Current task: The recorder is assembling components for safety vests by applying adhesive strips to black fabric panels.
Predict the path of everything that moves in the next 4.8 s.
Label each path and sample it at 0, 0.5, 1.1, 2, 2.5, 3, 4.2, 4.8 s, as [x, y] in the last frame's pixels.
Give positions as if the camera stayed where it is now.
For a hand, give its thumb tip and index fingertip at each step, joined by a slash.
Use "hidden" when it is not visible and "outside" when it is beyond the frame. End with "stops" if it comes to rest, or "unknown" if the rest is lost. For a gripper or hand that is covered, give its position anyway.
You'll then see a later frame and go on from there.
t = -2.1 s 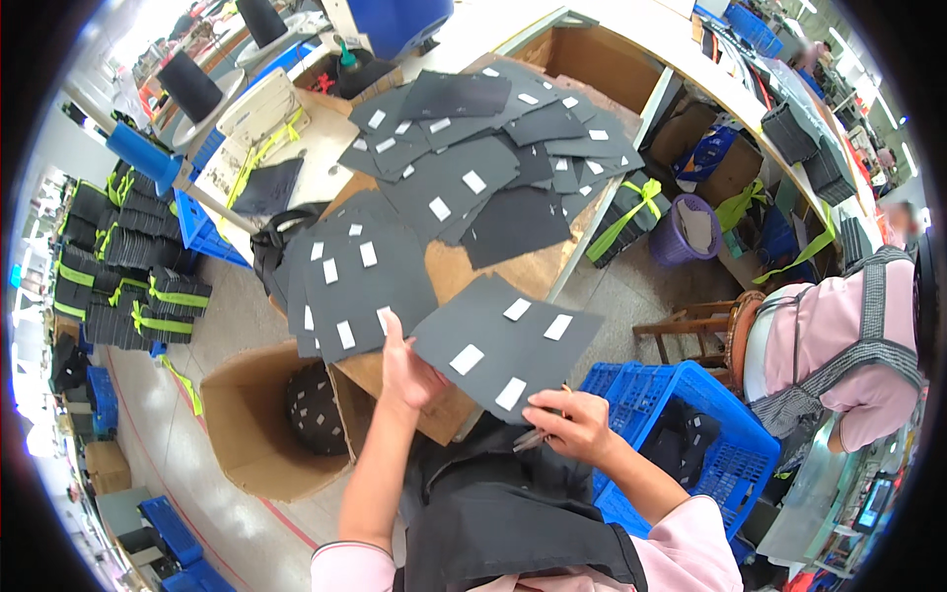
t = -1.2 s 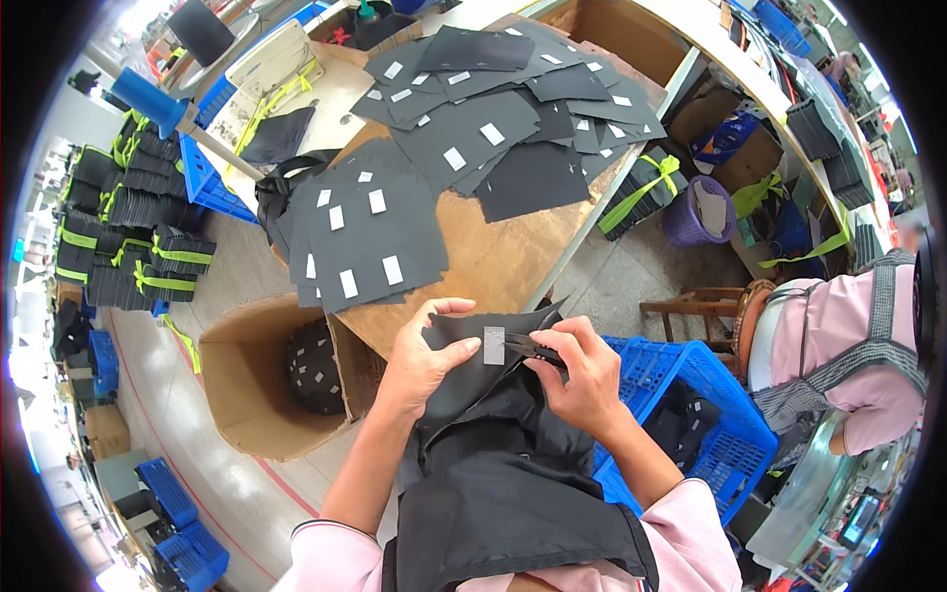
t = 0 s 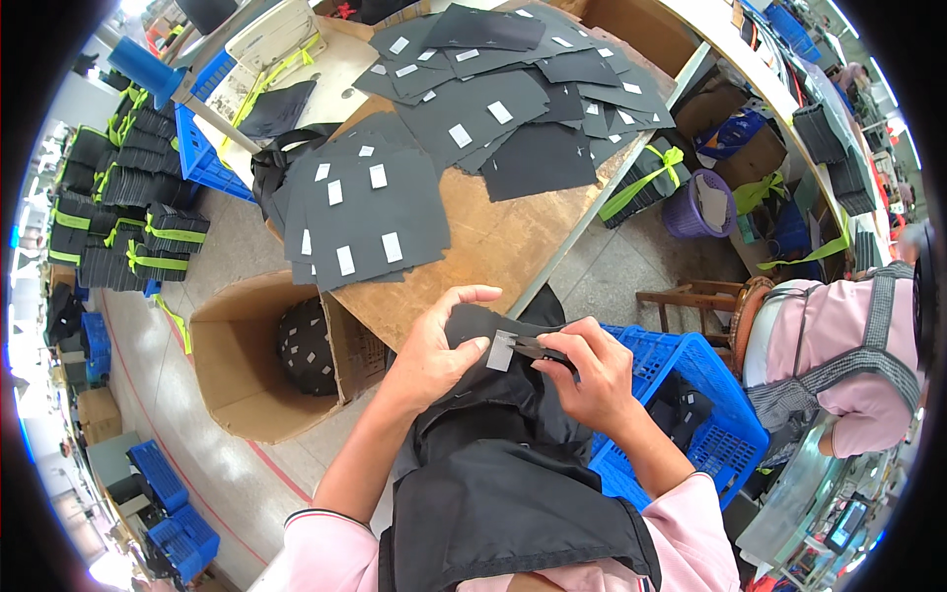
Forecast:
black thread snips: [533, 348] [535, 350] [542, 352] [562, 325] [534, 337] [532, 341] [596, 326] [560, 319]
black fabric panel with white strips: [488, 352] [494, 353] [499, 355] [512, 363] [507, 361] [508, 367] [470, 291] [485, 336]
left hand: [487, 346]/[495, 298] [490, 349]/[508, 314] [491, 350]/[509, 313] [497, 336]/[506, 316] [506, 344]/[507, 333] [506, 356]/[508, 343] [435, 279]/[438, 264] [487, 323]/[435, 232]
right hand: [540, 362]/[549, 343] [543, 366]/[553, 345] [548, 367]/[559, 348] [541, 342]/[547, 337] [543, 348]/[547, 323] [552, 351]/[546, 326] [575, 333]/[597, 290] [529, 327]/[539, 325]

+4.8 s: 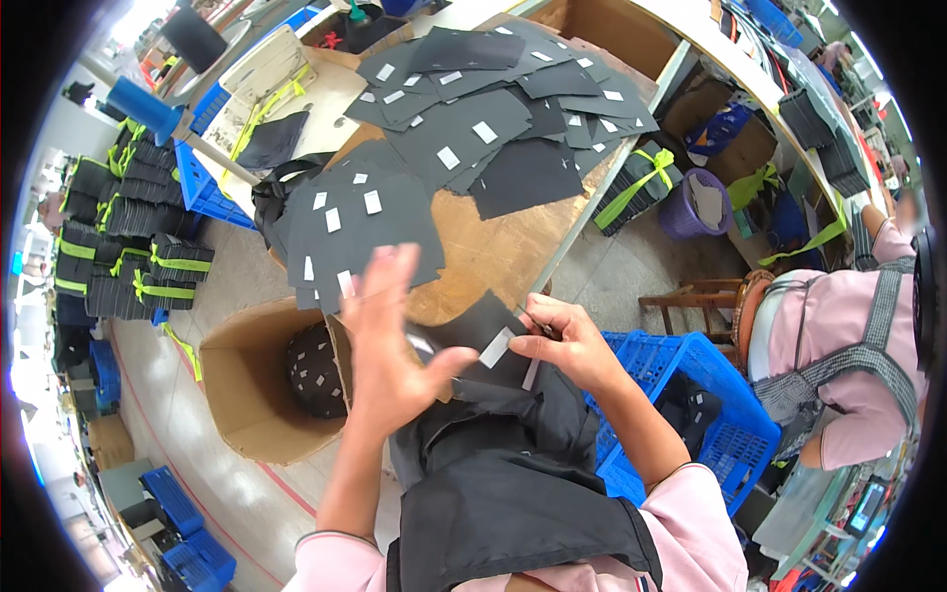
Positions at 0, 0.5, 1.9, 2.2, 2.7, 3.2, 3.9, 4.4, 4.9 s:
black thread snips: [545, 330] [518, 356] [530, 349] [503, 345] [528, 348] [518, 330] [505, 124] [549, 154] [530, 252]
black fabric panel with white strips: [473, 352] [472, 375] [481, 369] [483, 377] [487, 380] [469, 374] [368, 231] [363, 224] [363, 224]
black fabric panel with white strips: [460, 136] [460, 136] [460, 136] [460, 136] [460, 136] [460, 136] [453, 141] [456, 151] [475, 346]
left hand: [472, 340]/[416, 258] [484, 361]/[480, 348] [474, 346]/[456, 321] [482, 355]/[460, 322] [481, 361]/[462, 325] [467, 357]/[450, 314] [399, 276]/[370, 239] [432, 257]/[366, 205] [473, 313]/[472, 303]
right hand: [515, 340]/[525, 338] [518, 365]/[521, 337] [522, 361]/[528, 331] [515, 360]/[510, 330] [524, 361]/[526, 337] [508, 337]/[512, 319] [502, 132]/[519, 110] [518, 168]/[530, 161] [527, 251]/[519, 234]

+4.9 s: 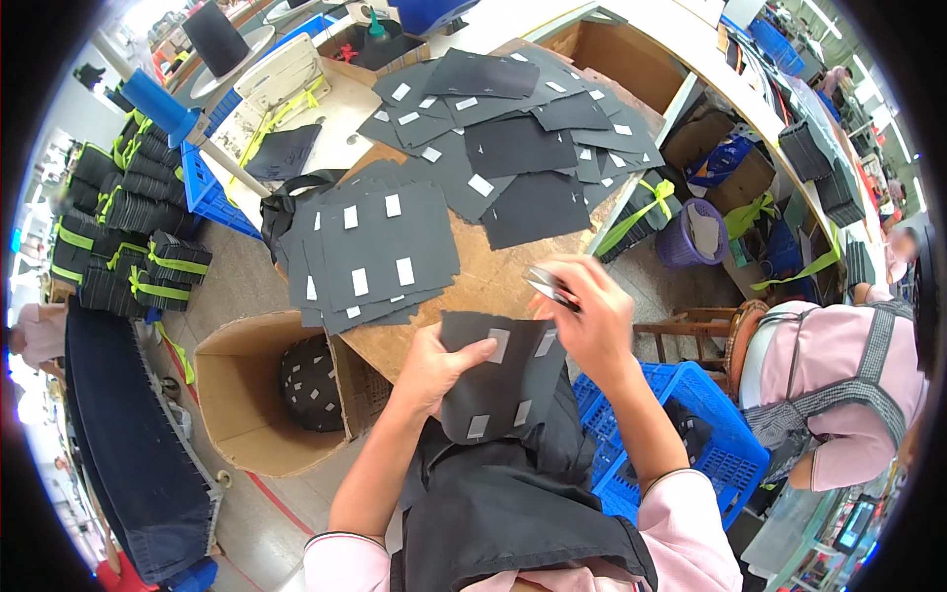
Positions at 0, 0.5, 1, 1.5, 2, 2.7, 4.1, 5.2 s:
black thread snips: [553, 289] [527, 364] [550, 366] [558, 342] [544, 381] [537, 383] [545, 404] [516, 387]
black fabric panel with white strips: [499, 376] [487, 401] [484, 404] [490, 403] [503, 408] [500, 410] [469, 390] [440, 411]
left hand: [493, 343]/[492, 332] [496, 375]/[494, 360] [490, 377]/[489, 364] [487, 378]/[488, 361] [487, 375]/[487, 367] [493, 380]/[491, 373] [444, 364]/[456, 350] [451, 383]/[447, 365]
right hand: [550, 287]/[544, 271] [535, 369]/[538, 352] [542, 375]/[553, 356] [538, 359]/[536, 330] [536, 391]/[549, 361] [543, 394]/[548, 374] [529, 357]/[525, 345] [498, 397]/[501, 365]

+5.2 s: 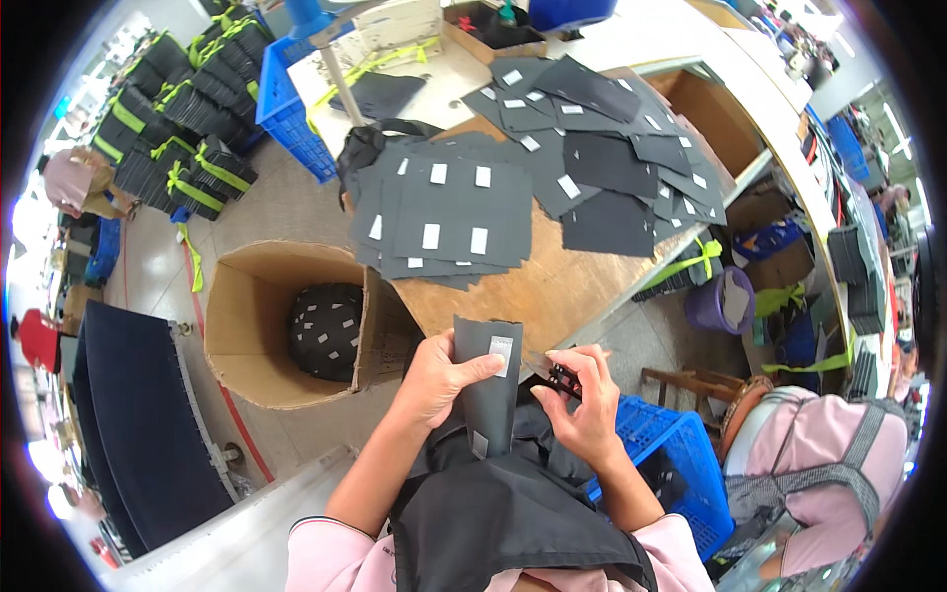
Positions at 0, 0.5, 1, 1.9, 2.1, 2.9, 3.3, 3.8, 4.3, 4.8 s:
black thread snips: [561, 379] [550, 373] [573, 354] [558, 375] [555, 374] [606, 215] [600, 201] hidden hidden hidden
black fabric panel with white strips: [488, 382] [496, 389] [526, 398] [533, 395] [530, 392] [469, 219] [459, 209] [447, 206] stops
black fabric panel with white strips: [607, 163] [607, 163] [607, 163] [607, 163] [607, 163] [607, 163] [610, 165] [616, 168] [602, 155] [523, 308]
left hand: [502, 359]/[499, 342] [512, 374]/[508, 351] [526, 358]/[521, 348] [528, 354]/[509, 342] [526, 352]/[510, 341] [469, 243]/[462, 195] [479, 249]/[473, 211] [488, 242]/[465, 196] [531, 273]/[517, 224] [579, 297]/[583, 275]
right hand: [539, 385]/[555, 355] [550, 374]/[559, 360] [544, 365]/[553, 359] [563, 387]/[571, 366] [561, 390]/[567, 369] [599, 220]/[615, 205] [614, 212]/[624, 170] [651, 185]/[667, 178] [641, 164]/[647, 174] [593, 287]/[594, 277]

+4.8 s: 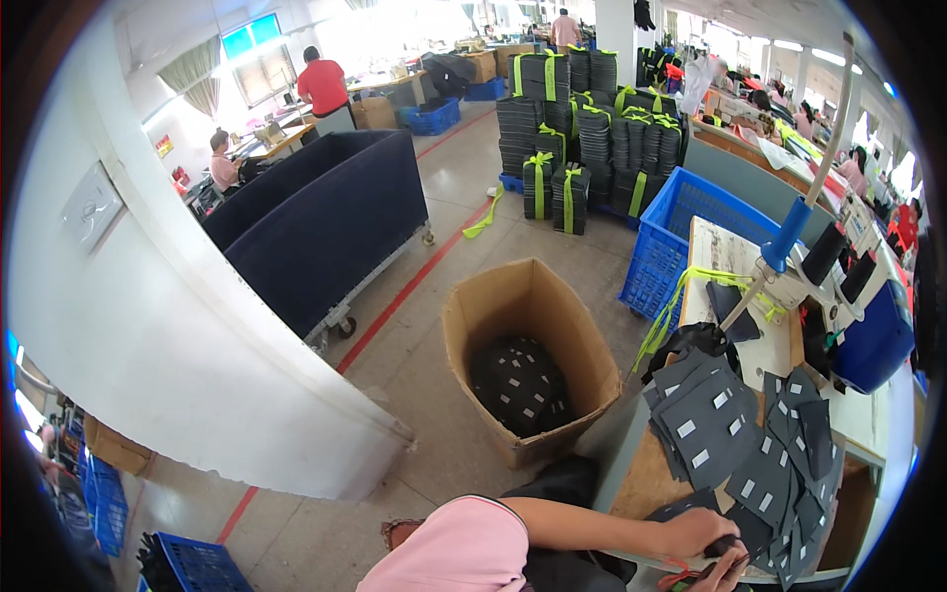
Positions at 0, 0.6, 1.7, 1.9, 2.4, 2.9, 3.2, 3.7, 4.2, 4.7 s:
black thread snips: hidden [679, 546] [670, 553] [668, 553] [667, 558] [679, 567] [670, 576] [666, 568] stops
black fabric panel with white strips: [695, 521] [650, 529] [663, 547] [663, 547] [664, 549] [666, 557] stops
left hand: [718, 544]/[731, 536] [670, 500]/[665, 507] [673, 514]/[670, 527] [672, 514]/[668, 528] [672, 518]/[666, 530] [678, 512]/[668, 529] [667, 531]/[662, 533] [663, 543]/[660, 542] [653, 549]/[656, 546] [651, 552]/[654, 550]
right hand: [736, 544]/[736, 541] [667, 541]/[694, 534] [659, 554]/[681, 552] [660, 555]/[678, 552] [661, 560]/[679, 556] [661, 555]/[664, 559] [660, 573]/[679, 571] [658, 574]/[676, 569] stops

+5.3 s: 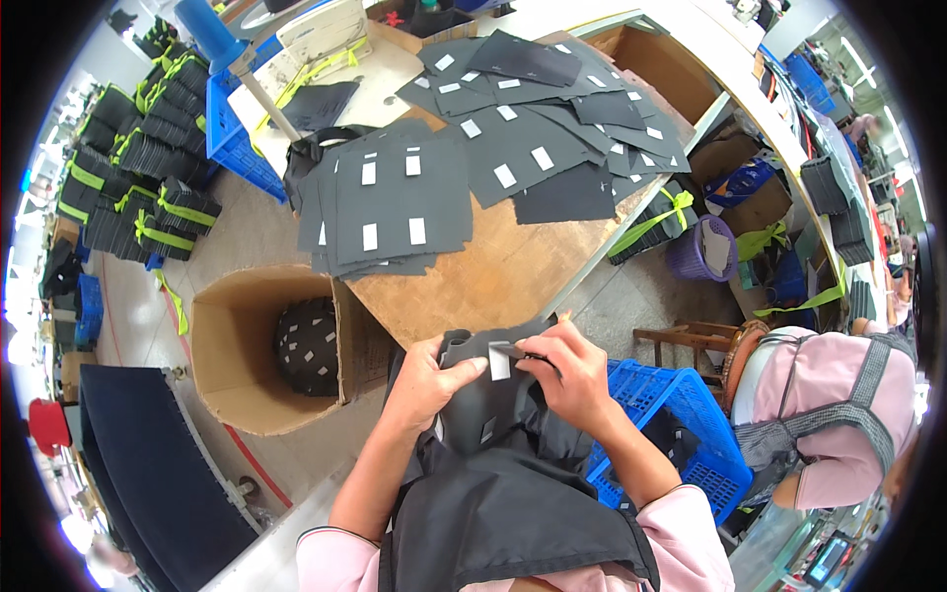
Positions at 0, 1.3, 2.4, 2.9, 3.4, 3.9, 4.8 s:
black thread snips: [519, 352] [517, 372] [512, 355] [523, 361] [524, 351] [551, 340] [540, 361]
black fabric panel with white strips: [485, 382] [467, 384] [477, 362] [481, 363] [487, 371] [493, 377] [495, 380]
left hand: [483, 363]/[484, 347] [486, 377]/[491, 337] [494, 354]/[478, 331] [493, 351]/[481, 330] [500, 356]/[485, 329] [485, 336]/[476, 318] [494, 342]/[480, 326]
right hand: [527, 364]/[528, 350] [512, 383]/[522, 359] [509, 369]/[520, 341] [516, 367]/[527, 344] [523, 365]/[527, 343] [531, 357]/[534, 337] [538, 371]/[547, 348]

